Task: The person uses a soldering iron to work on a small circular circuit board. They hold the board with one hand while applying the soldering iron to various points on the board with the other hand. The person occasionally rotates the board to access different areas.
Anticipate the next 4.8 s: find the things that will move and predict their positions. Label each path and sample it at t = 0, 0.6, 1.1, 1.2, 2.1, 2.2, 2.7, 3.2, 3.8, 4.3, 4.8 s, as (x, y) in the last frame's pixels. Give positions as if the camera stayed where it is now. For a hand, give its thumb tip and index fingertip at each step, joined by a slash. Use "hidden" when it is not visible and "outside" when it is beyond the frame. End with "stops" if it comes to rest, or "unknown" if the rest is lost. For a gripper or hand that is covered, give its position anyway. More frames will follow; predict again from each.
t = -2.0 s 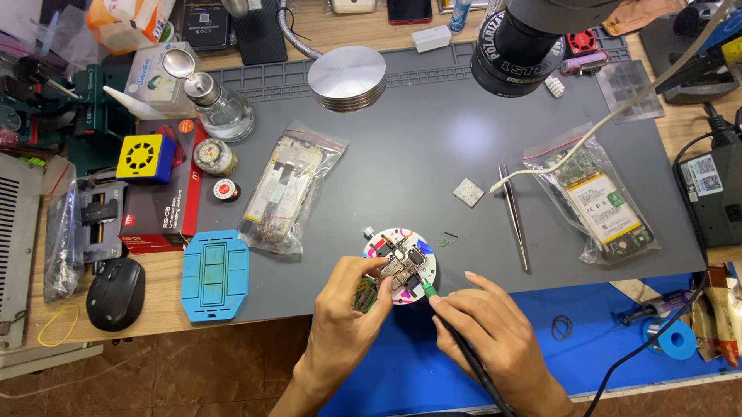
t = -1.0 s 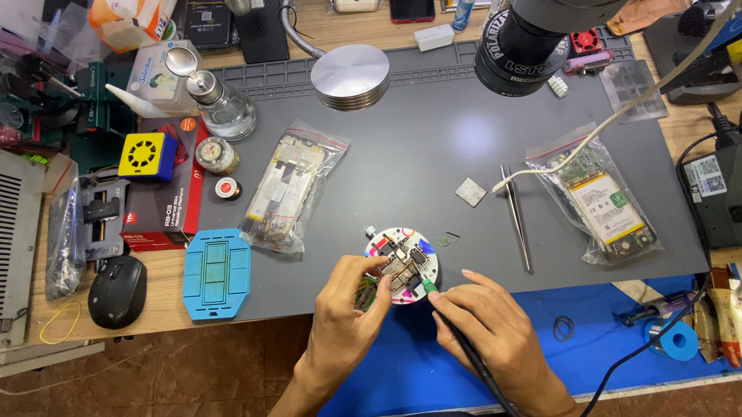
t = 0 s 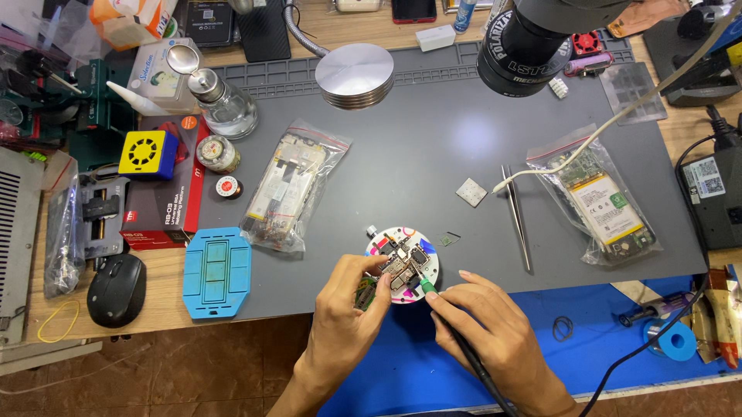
green and black soldering iron: (451, 328) (452, 326) (449, 327) (447, 329) (472, 323) (485, 314) (435, 282) (434, 271) (436, 269) (468, 275) (474, 299)
green spool of desoldering wick: (365, 292) (365, 291) (365, 291) (365, 291) (351, 290) (346, 288) (325, 294) (318, 296) (340, 295) (351, 291) (349, 282)
left hand: (386, 278)/(387, 260) (386, 278)/(387, 260) (385, 278)/(386, 260) (384, 278)/(385, 259) (374, 275)/(382, 268) (373, 276)/(372, 264) (358, 279)/(351, 262) (349, 279)/(349, 268) (372, 282)/(373, 270) (382, 280)/(381, 269) (380, 267)/(379, 249)
right hand: (437, 312)/(431, 298) (438, 311)/(432, 296) (436, 315)/(430, 299) (435, 314)/(428, 301) (455, 312)/(453, 295) (461, 307)/(458, 284) (379, 308)/(423, 242) (390, 311)/(413, 236) (398, 313)/(412, 236) (433, 293)/(442, 247) (428, 303)/(449, 270)

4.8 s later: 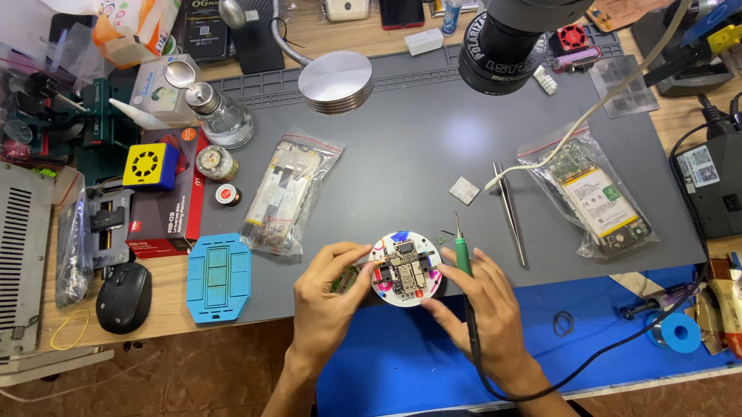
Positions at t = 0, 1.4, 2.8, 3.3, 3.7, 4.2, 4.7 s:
green and black soldering iron: (467, 294) (477, 282) (448, 315) (444, 314) stops
green spool of desoldering wick: (344, 280) (351, 296) (353, 288) stops
left hand: (374, 265)/(372, 248) (381, 280)/(378, 268) (382, 271)/(383, 265) (382, 272)/(384, 266) (382, 273)/(380, 262) stops
right hand: (423, 299)/(442, 266) (456, 288)/(452, 251) (430, 306)/(427, 287) (426, 304)/(423, 286) (424, 304)/(419, 290) (425, 304)/(420, 285) (426, 302)/(421, 283)

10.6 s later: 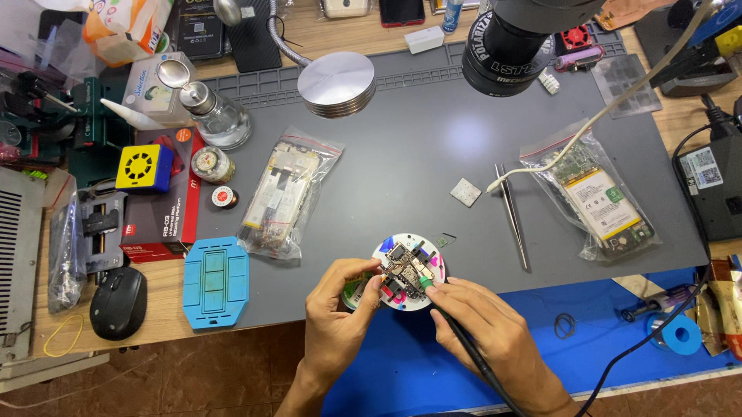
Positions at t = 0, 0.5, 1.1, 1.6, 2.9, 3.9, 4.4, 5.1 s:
green and black soldering iron: (451, 322) (448, 322) (447, 320) (478, 311) (471, 275) (505, 294) (503, 313) (464, 329)
green spool of desoldering wick: (354, 292) (351, 292) (348, 291) (330, 290) (345, 290) (363, 322) (364, 321) (374, 317)
left hand: (377, 279)/(379, 265) (374, 279)/(379, 265) (370, 278)/(375, 262) (346, 273)/(357, 260) (361, 277)/(347, 255) (395, 308)/(389, 298) (392, 301)/(393, 292) (391, 299)/(389, 287)
right hand: (434, 313)/(430, 294) (432, 313)/(425, 294) (429, 309)/(425, 292) (460, 307)/(456, 283) (450, 276)/(439, 250) (483, 284)/(473, 261) (491, 311)/(479, 285) (449, 326)/(445, 303)

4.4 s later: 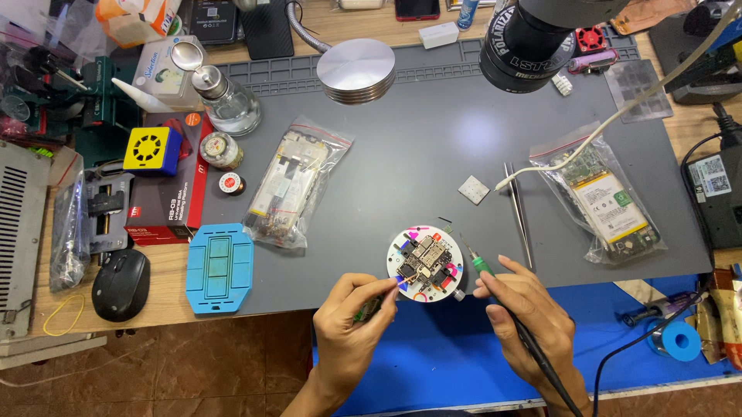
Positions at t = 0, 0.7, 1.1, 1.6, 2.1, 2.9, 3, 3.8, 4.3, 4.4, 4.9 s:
green and black soldering iron: (507, 307) (467, 322) (461, 326) (459, 326) (457, 327) stops
left hand: (395, 292)/(397, 283) (395, 290)/(394, 278) (394, 291)/(394, 277) (395, 289)/(394, 277) (395, 289)/(394, 277) (395, 288)/(392, 273) (394, 288)/(390, 269) stops
right hand: (495, 305)/(484, 279) (451, 319)/(449, 296) (448, 318)/(442, 301) (445, 318)/(437, 301) stops

